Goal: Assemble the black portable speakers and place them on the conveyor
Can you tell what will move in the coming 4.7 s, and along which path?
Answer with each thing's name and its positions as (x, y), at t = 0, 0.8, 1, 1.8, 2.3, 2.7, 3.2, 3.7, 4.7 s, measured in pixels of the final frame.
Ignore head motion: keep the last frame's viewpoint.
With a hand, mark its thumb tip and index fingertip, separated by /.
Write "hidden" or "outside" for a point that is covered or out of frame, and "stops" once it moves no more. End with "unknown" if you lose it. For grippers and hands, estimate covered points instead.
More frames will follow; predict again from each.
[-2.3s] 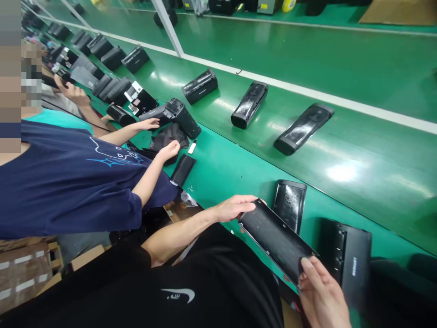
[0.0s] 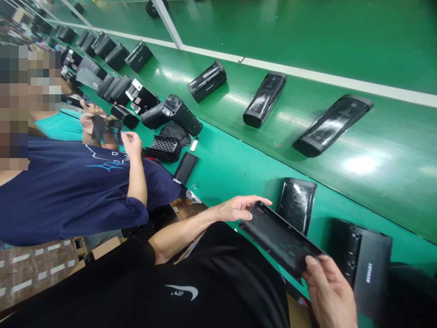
black perforated grille panel: (281, 240) (281, 237) (281, 238) (272, 218) (278, 235) stops
black mesh cloth liner: (281, 240) (281, 237) (281, 238) (346, 284) (290, 240) (280, 236) stops
left hand: (252, 221)/(273, 205) (258, 210)/(271, 203) (259, 206)/(270, 202) (253, 192)/(259, 197) (257, 200)/(254, 208) (263, 218)/(263, 209) (262, 210)/(262, 208) (260, 213)/(262, 208) (256, 215)/(264, 206)
right hand: (307, 256)/(311, 257) (307, 252)/(312, 253) (306, 250)/(312, 250) (349, 268)/(360, 294) (322, 256)/(332, 255) (297, 254)/(306, 256) (299, 251)/(306, 259) (301, 250)/(308, 258) (303, 251)/(308, 260)

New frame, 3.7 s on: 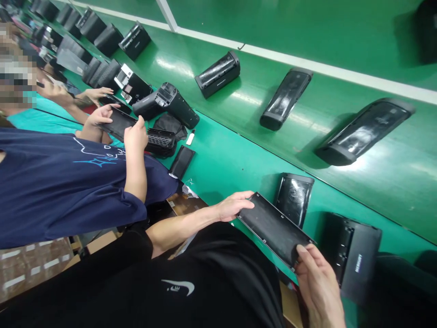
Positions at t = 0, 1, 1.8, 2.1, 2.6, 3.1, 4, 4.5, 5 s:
black perforated grille panel: (274, 230) (276, 230) (275, 227) (274, 227) (271, 224) (267, 216) (273, 230) stops
left hand: (257, 208)/(258, 203) (253, 210)/(261, 202) (254, 203)/(258, 200) (256, 196)/(253, 199) (253, 193)/(248, 200) (253, 191)/(257, 200) (263, 206)/(263, 200) (254, 219)/(269, 205) (256, 212)/(265, 205)
right hand: (296, 244)/(302, 250) (297, 244)/(302, 252) (295, 240)/(302, 243) stops

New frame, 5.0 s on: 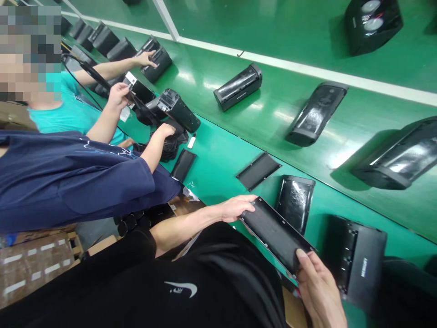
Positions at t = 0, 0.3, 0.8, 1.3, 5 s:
left hand: (257, 213)/(266, 207) (257, 211)/(264, 206) (259, 207)/(263, 205) (258, 205)/(264, 203) (286, 195)/(300, 189)
right hand: (295, 248)/(296, 251) (294, 246)/(295, 250) (293, 247)/(294, 248) (297, 245)/(301, 253) (275, 231)/(362, 252)

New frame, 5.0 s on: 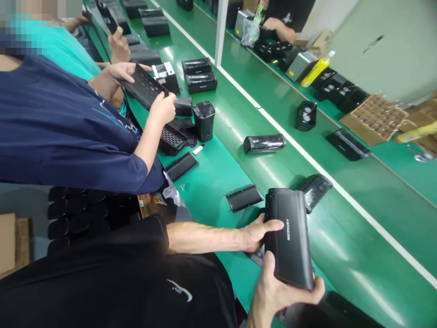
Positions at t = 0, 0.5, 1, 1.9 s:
matte black speaker with white logo: (288, 237) (283, 305) (303, 327) outside
left hand: (281, 225)/(286, 223) (253, 261)/(281, 237) (255, 286)/(269, 267) outside/(259, 304)

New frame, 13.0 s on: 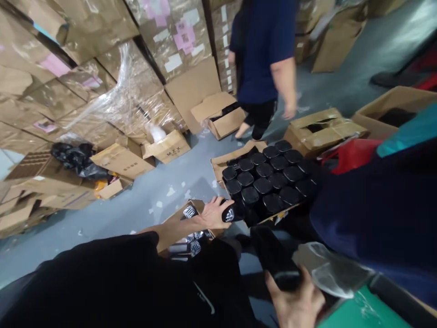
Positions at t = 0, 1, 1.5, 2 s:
black speaker in glossy wrap: (234, 212) (225, 212) (220, 211) (218, 213)
left hand: (229, 226)/(233, 203) (226, 223)/(225, 202) (220, 223)/(217, 203) (216, 223)/(214, 205)

